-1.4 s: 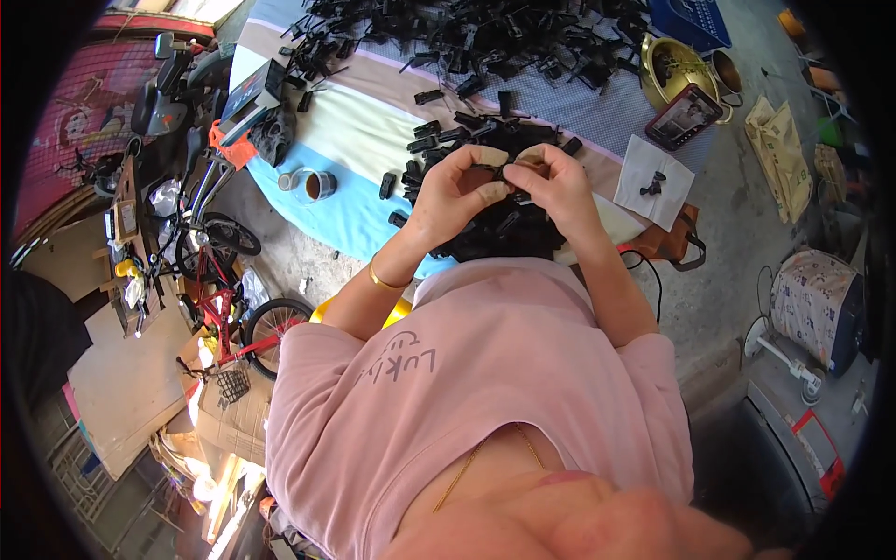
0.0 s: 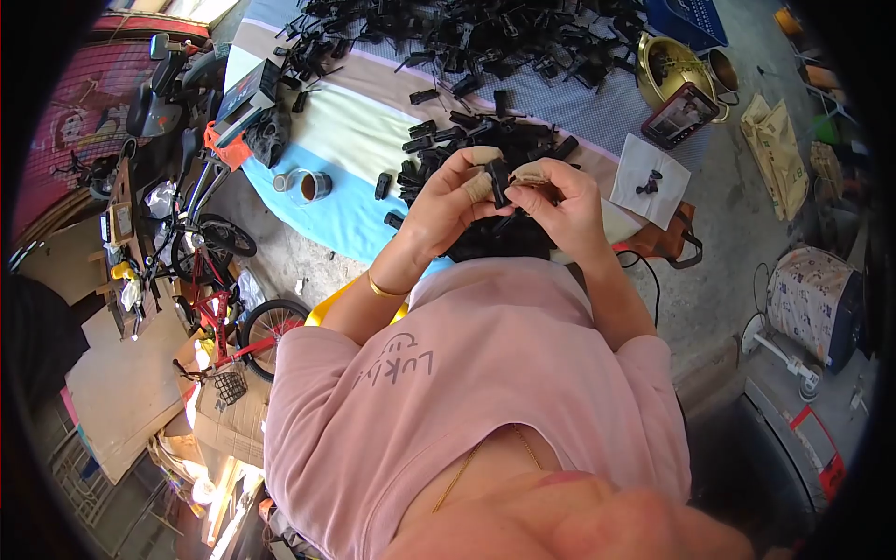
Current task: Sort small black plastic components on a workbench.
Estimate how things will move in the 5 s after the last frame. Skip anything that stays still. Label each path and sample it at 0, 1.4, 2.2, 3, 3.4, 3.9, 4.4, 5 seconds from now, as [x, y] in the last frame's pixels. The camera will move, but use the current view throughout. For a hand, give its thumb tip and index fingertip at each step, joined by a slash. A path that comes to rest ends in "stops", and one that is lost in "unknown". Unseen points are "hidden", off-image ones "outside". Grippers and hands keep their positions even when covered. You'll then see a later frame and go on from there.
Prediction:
small black plastic component: [498, 182] [471, 183] hidden hidden hidden hidden hidden hidden
small black plastic component: [501, 102] [501, 102] [506, 94] [480, 168] [472, 162] [473, 176] [497, 180] [497, 207]
left hand: [486, 173]/[496, 153] [479, 191]/[479, 171] [489, 190]/[498, 164] [491, 202]/[496, 130] [491, 179]/[488, 146] [495, 191]/[494, 166] [499, 199]/[498, 143] [493, 216]/[484, 201]
right hand: [511, 194]/[517, 180] [492, 180]/[485, 183] [522, 120]/[529, 117] [488, 206]/[484, 179] [522, 161]/[509, 159] [497, 177]/[487, 181] [492, 194]/[499, 174] [503, 208]/[502, 191]

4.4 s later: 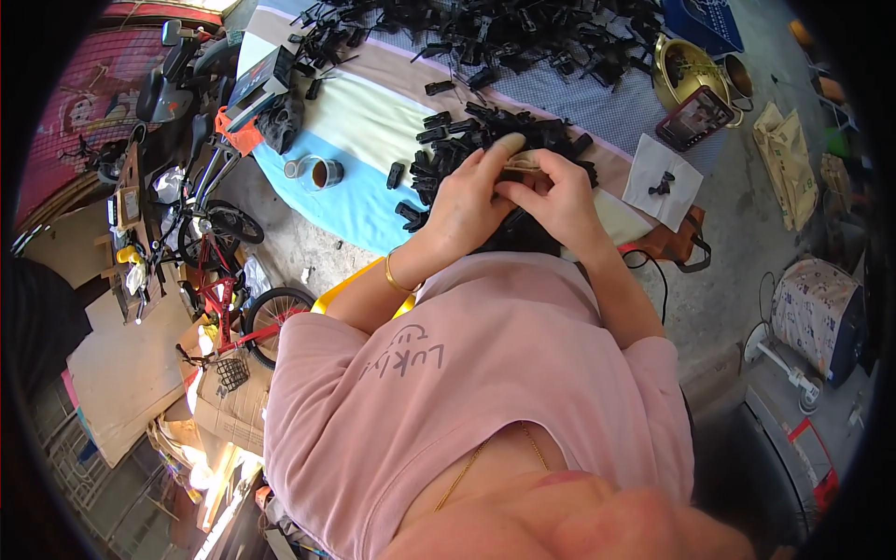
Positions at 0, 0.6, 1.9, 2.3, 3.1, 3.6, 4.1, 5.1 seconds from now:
small black plastic component: [512, 174] [512, 199] hidden hidden hidden hidden hidden hidden
small black plastic component: [440, 87] [440, 87] [438, 90] [457, 106] [500, 164] [494, 169] [514, 178] [492, 175]
left hand: [513, 193]/[514, 137] [507, 209]/[498, 194] [457, 106]/[451, 80] [466, 108]/[472, 93] [515, 185]/[514, 146] [510, 180]/[508, 156] [514, 222]/[516, 145] [511, 187]/[505, 163]
right hand: [506, 188]/[513, 168] [517, 202]/[517, 185] [525, 174]/[521, 175] [535, 170]/[536, 154] [524, 166]/[523, 164] [517, 173]/[511, 175] [522, 187]/[526, 171] [520, 178]/[517, 182]

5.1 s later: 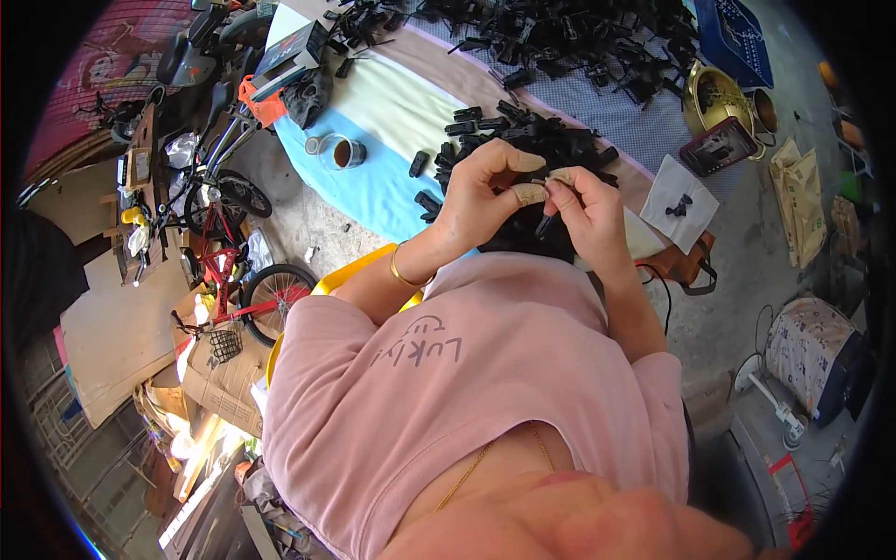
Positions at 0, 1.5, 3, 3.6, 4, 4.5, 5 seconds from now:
small black plastic component: [518, 78] [534, 124] [523, 160] [521, 161] [534, 167] [573, 196] [552, 177]
left hand: [540, 190]/[537, 165] [543, 135]/[542, 99] [532, 168]/[531, 148] [514, 168]/[524, 152] [539, 180]/[548, 154] [530, 226]/[550, 167] [541, 193]/[540, 179]
right hand: [551, 183]/[547, 186] [548, 153]/[560, 144] [544, 165]/[535, 168] [551, 176]/[541, 171] [548, 177]/[553, 160] [580, 189]/[583, 174] [573, 180]/[571, 168]

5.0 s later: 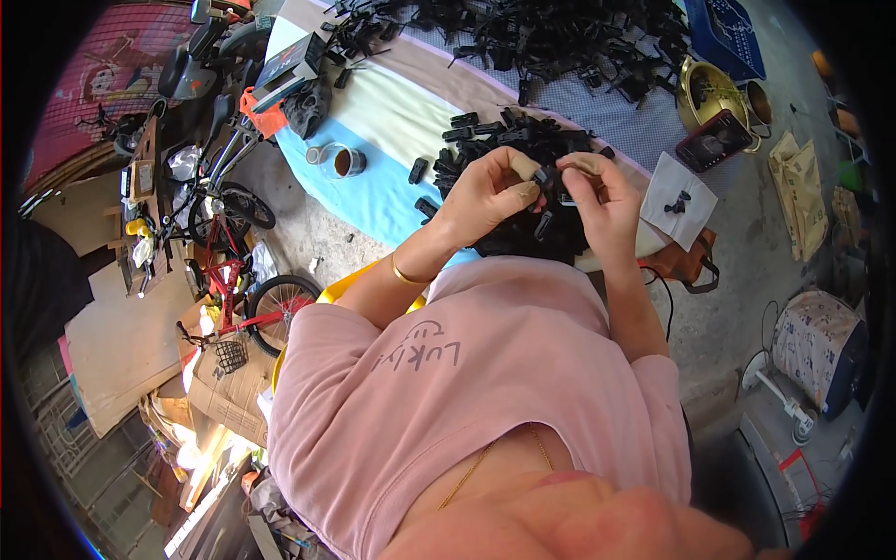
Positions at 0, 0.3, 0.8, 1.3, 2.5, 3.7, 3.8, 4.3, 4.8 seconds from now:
small black plastic component: [545, 176] [537, 169] [534, 175] [491, 150] [504, 168] hidden hidden hidden hidden
small black plastic component: [526, 92] [526, 92] [526, 92] [526, 92] [526, 92] [533, 77] [521, 107] [517, 168] [548, 185]
left hand: [536, 193]/[534, 179] [533, 187]/[531, 157] [531, 183]/[533, 164] [479, 142]/[498, 129] [512, 178]/[511, 157] [509, 184]/[504, 134] [514, 179]/[500, 117] [522, 194]/[528, 147] [563, 203]/[555, 170]
right hand: [566, 179]/[563, 166] [554, 182]/[548, 179] [546, 179]/[540, 185] [536, 140]/[531, 136] [520, 170]/[513, 165] [532, 94]/[537, 87] [528, 122]/[526, 113] [541, 185]/[545, 167] [570, 193]/[556, 187]

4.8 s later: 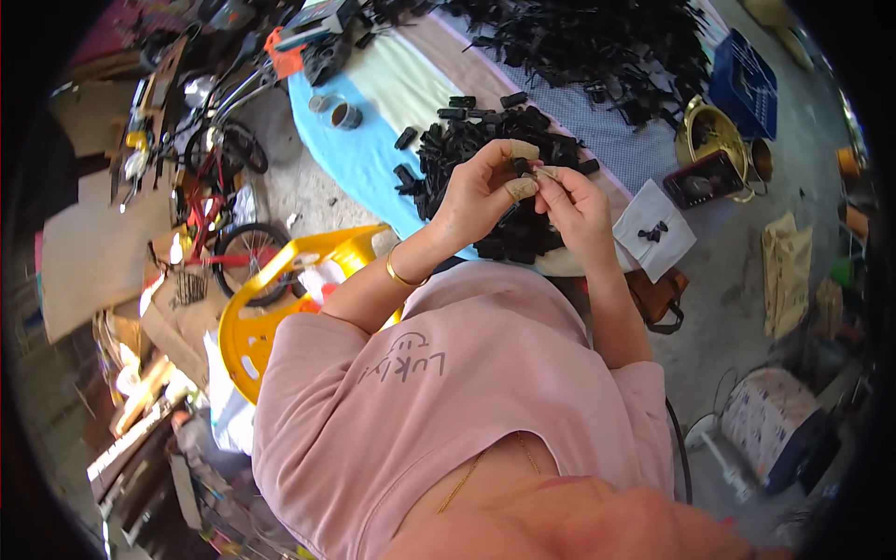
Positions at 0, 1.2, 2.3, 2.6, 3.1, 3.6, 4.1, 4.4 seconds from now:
small black plastic component: [521, 167] [517, 162] [514, 203] [504, 169] [504, 167] hidden hidden hidden
small black plastic component: hidden hidden hidden hidden hidden hidden [574, 96] [503, 175]
left hand: [531, 186]/[531, 154] [503, 169]/[513, 152] [502, 210]/[513, 194] [506, 187]/[499, 175] [508, 179]/[510, 161] [490, 174]/[498, 150] [493, 145]/[494, 122] [499, 158]/[535, 154]
right hand: [541, 179]/[530, 172] [529, 169]/[530, 157] [528, 195]/[521, 179] [532, 177]/[524, 173] [521, 175]/[516, 181] [590, 96]/[593, 78] [579, 111]/[583, 96] [522, 180]/[515, 163]

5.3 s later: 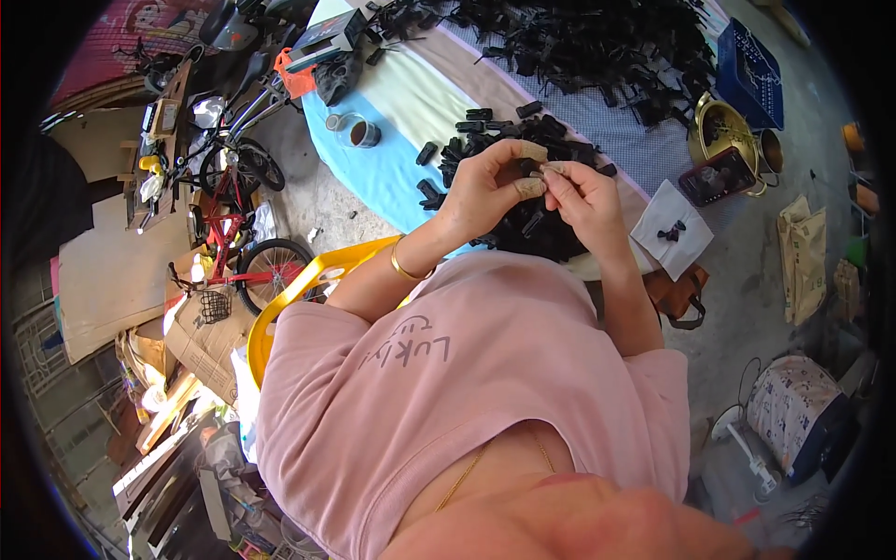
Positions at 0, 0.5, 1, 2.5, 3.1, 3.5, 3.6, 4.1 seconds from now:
small black plastic component: [529, 167] [525, 175] [548, 210] hidden hidden hidden hidden hidden
small black plastic component: hidden hidden hidden hidden [606, 105] [548, 186] [544, 190] [531, 169]
left hand: [538, 184]/[539, 156] [527, 183]/[533, 159] [526, 247]/[550, 167] [525, 184]/[526, 163] [525, 171]/[524, 137] [536, 201]/[544, 184] [540, 204]/[542, 189] [534, 182]/[526, 163]
right hand: [551, 175]/[540, 173] [541, 177]/[533, 176] [556, 212]/[564, 203] [568, 147]/[568, 145] [618, 113]/[622, 105] [561, 194]/[553, 175] [558, 196]/[551, 177] [552, 178]/[545, 174]

